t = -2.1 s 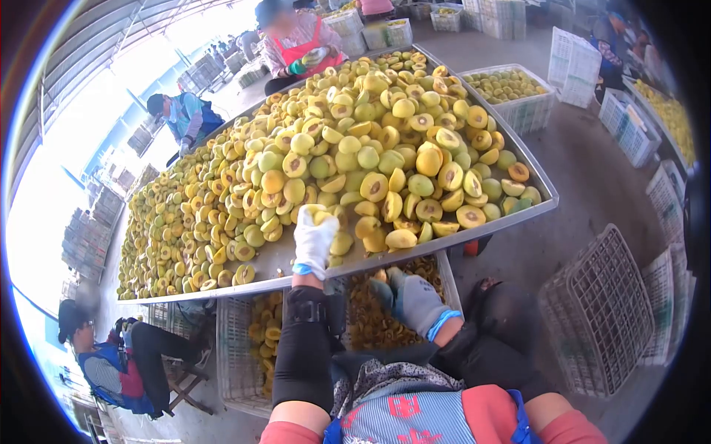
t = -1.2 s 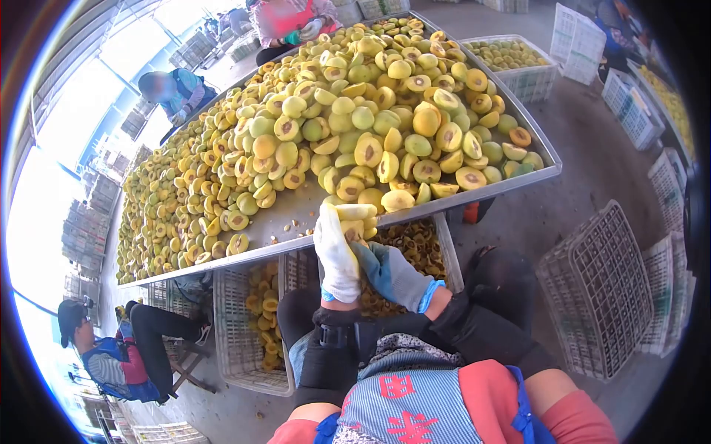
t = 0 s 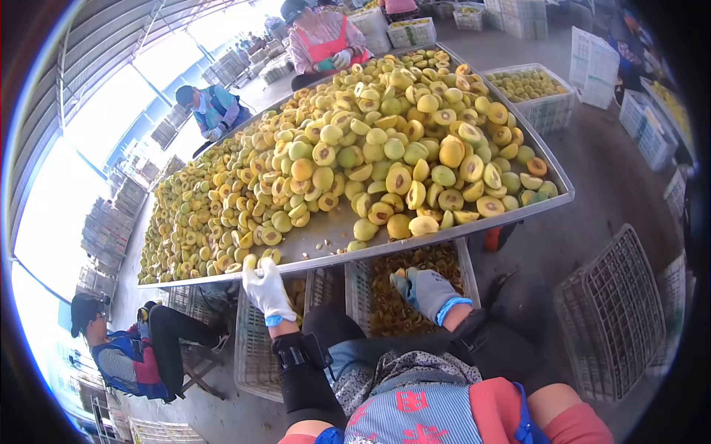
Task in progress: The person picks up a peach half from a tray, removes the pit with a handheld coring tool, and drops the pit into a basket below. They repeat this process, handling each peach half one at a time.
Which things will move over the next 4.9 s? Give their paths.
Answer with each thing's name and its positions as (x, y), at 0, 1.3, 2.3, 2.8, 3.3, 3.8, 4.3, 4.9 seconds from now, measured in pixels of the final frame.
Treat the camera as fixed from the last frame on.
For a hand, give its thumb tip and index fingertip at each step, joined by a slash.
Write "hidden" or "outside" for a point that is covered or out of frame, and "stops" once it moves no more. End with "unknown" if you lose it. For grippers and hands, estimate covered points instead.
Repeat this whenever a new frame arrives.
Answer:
metal coring tool: (400, 273) (391, 252) (382, 281) (378, 280) (387, 260) (388, 249) (389, 249) (386, 260)
yellow peach half: (364, 230) (377, 247) (382, 258) (265, 278) hidden hidden hidden hidden
yellow peach half: hidden hidden hidden (370, 232) (359, 205) (371, 233) (375, 240) (380, 245)
left hand: (270, 255)/(262, 250) (360, 231)/(377, 222) (374, 233)/(390, 241) (275, 263)/(267, 263) (370, 210)/(353, 199) (357, 220)/(370, 216) (359, 222)/(376, 215) (362, 228)/(385, 234)
right hand: (393, 280)/(405, 281) (385, 260)/(381, 262) (386, 267)/(387, 303) (383, 280)/(388, 313) (389, 270)/(381, 275) (385, 259)/(380, 261) (386, 257)/(388, 259) (381, 265)/(380, 273)

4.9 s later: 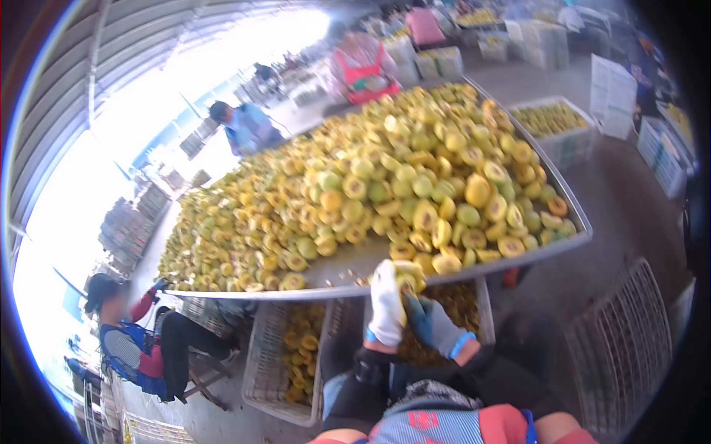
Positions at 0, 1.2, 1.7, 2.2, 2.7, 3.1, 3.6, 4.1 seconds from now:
metal coring tool: (409, 294) (408, 300) (406, 296) (408, 306) (412, 318) (401, 321) (415, 292) (417, 282)
yellow peach half: (407, 282) (404, 287) (409, 287) (408, 293) (413, 303) (347, 296) hidden hidden
yellow peach half: hidden hidden hidden hidden (391, 273) (391, 273) (391, 266) (373, 259)
left hand: (389, 264)/(411, 270) (394, 266)/(414, 273) (388, 262)/(412, 268) (396, 269)/(421, 278) (413, 277)/(428, 293) (324, 273)/(338, 273) (402, 266)/(386, 256) (372, 244)/(374, 236)
right hand: (404, 299)/(402, 306) (406, 300)/(395, 319) (406, 301)/(396, 310) (406, 310)/(402, 317) (410, 309)/(415, 341) (408, 313)/(407, 345) (418, 302)/(409, 303) (417, 296)/(408, 297)

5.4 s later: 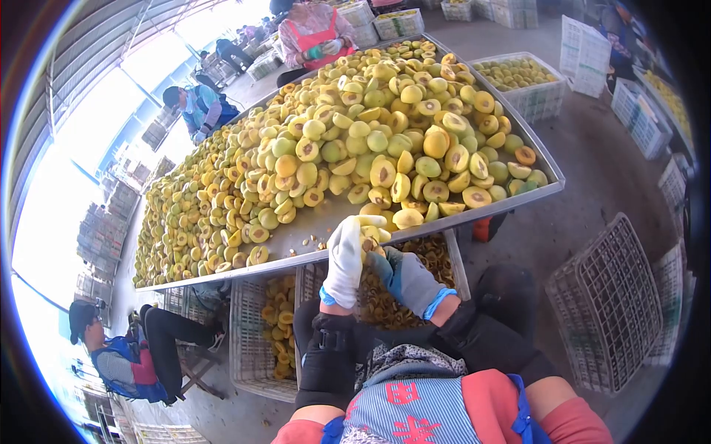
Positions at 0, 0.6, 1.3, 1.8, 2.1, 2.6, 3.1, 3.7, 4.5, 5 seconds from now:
metal coring tool: (375, 250) (380, 260) (368, 281) (383, 246) (382, 231) (377, 246) (377, 244) (377, 253) hidden hidden
yellow peach half: (368, 236) (378, 246) (291, 261) hidden hidden hidden hidden hidden hidden hidden
yellow peach half: hidden hidden (365, 217) (371, 209) (356, 215) (367, 234) (369, 239) (363, 245) (338, 254) (314, 275)
left hand: (359, 221)/(377, 221) (367, 227)/(385, 231) (271, 245)/(280, 239) (381, 207)/(370, 196) (344, 203)/(357, 197) (352, 217)/(369, 213) (353, 223)/(371, 214) (345, 221)/(381, 229) (348, 252)/(358, 237) (322, 271)/(330, 251)
right hand: (373, 258)/(373, 259) (370, 271)/(364, 266) (369, 276)/(376, 312) (384, 259)/(375, 257) (382, 245)/(374, 244) (372, 252)/(367, 257) (374, 252)/(363, 258) (371, 263)/(380, 260) (371, 266)/(365, 270) (353, 290)/(357, 309)

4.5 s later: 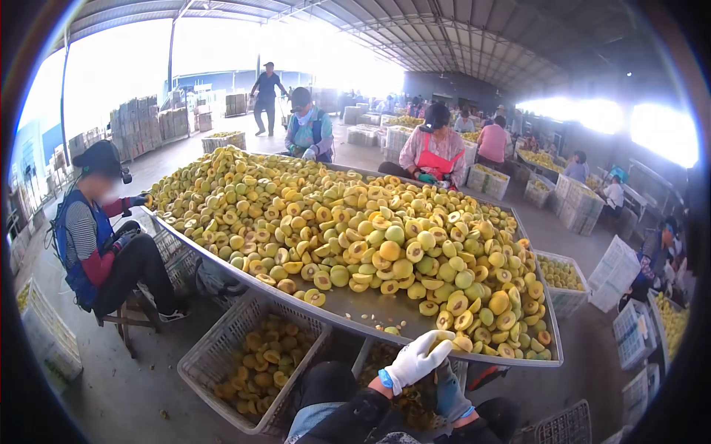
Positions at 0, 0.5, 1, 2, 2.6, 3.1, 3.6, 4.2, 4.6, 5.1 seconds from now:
metal coring tool: hidden hidden (430, 378) (443, 362) (424, 364) (447, 362) (454, 342) (447, 348) hidden hidden
yellow peach half: (448, 343) (428, 349) (444, 360) (466, 343) (337, 310) hidden hidden hidden hidden hidden
left hand: (448, 345)/(450, 338) (429, 349)/(436, 338) (442, 344)/(446, 356) (453, 327)/(457, 346) (336, 300)/(328, 293) (444, 334)/(443, 318) (450, 311)/(455, 317) (449, 321)/(455, 328) (443, 332)/(449, 329) (452, 333)/(454, 331)
right hand: (437, 362)/(425, 364) (422, 372)/(409, 388) (433, 370)/(428, 399) (449, 354)/(434, 385) (426, 370)/(425, 378) (445, 366)/(449, 370) (455, 349)/(447, 352) (445, 353)/(437, 353) (438, 357)/(430, 354) (438, 358)/(425, 352)

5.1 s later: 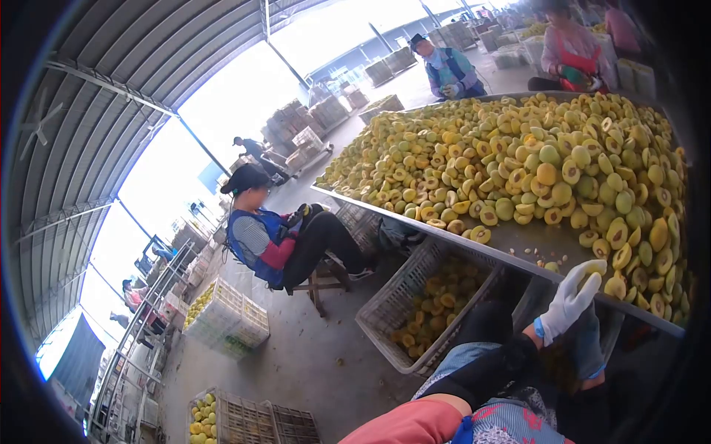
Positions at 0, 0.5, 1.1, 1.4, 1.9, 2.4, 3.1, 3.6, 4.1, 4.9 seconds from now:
metal coring tool: hidden hidden (577, 303) (597, 289) (605, 281) (595, 289) (587, 295) (580, 299) (578, 321) (578, 291)
yellow peach half: (590, 274) (594, 295) (491, 241) hidden hidden hidden hidden hidden hidden hidden
yellow peach half: (597, 239) (597, 239) (597, 239) (599, 238) (602, 256) (596, 275) (590, 284) (592, 286) (578, 279) hidden
yellow-green peach half: hidden hidden hidden hidden (535, 213) (535, 213) (535, 213) (535, 213) (535, 213) (491, 214)
left hand: (595, 272)/(600, 270) (600, 274)/(598, 301) (503, 233)/(497, 227) (600, 250)/(599, 232) (605, 264)/(607, 243) (594, 257)/(603, 256) (588, 258)/(597, 266) (594, 257)/(600, 281) (575, 247)/(580, 261) (499, 219)/(486, 205)
right hand: (582, 304)/(572, 295) (579, 320)/(567, 315) (580, 308)/(561, 340) (593, 302)/(581, 301) (600, 292)/(594, 289) (593, 292)/(581, 290) (585, 297)/(571, 300) (576, 308)/(562, 313) (590, 312)/(570, 341) (575, 295)/(564, 314)

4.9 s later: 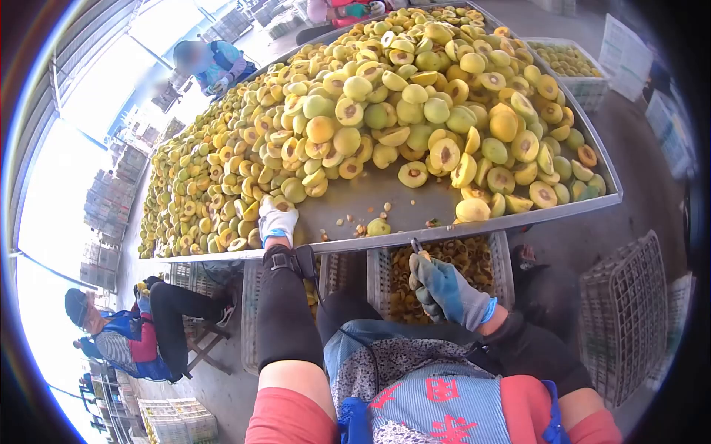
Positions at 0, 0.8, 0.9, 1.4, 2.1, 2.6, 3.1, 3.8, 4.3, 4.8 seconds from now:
metal coring tool: (419, 250) (434, 229) (430, 235) (425, 247) (432, 258) (437, 268) (433, 281) (438, 275) (415, 257) (423, 254)
yellow-green peach half: (282, 204) (417, 224) (411, 228) (421, 235) (430, 242) (436, 246) (435, 259) (248, 279) hidden hidden
yellow peach half: hidden (311, 210) (311, 210) (311, 210) (311, 210) (311, 210) (311, 210) (311, 210) (322, 216) (418, 245)
left hand: (290, 206)/(271, 199) (407, 215)/(413, 200) (394, 207)/(409, 197) (402, 214)/(427, 212) (422, 223)/(442, 230) (429, 227)/(449, 233) (423, 223)/(444, 244) (259, 261)/(254, 262) (330, 214)/(321, 204) (398, 225)/(415, 214)
right hand: (416, 259)/(416, 283) (427, 243)/(421, 243) (425, 247)/(420, 247) (423, 258)/(410, 262) (432, 257)/(437, 295) (441, 258)/(444, 300) (444, 268)/(447, 312) (431, 282)/(440, 280) (415, 272)/(420, 268) (421, 264)/(414, 263)

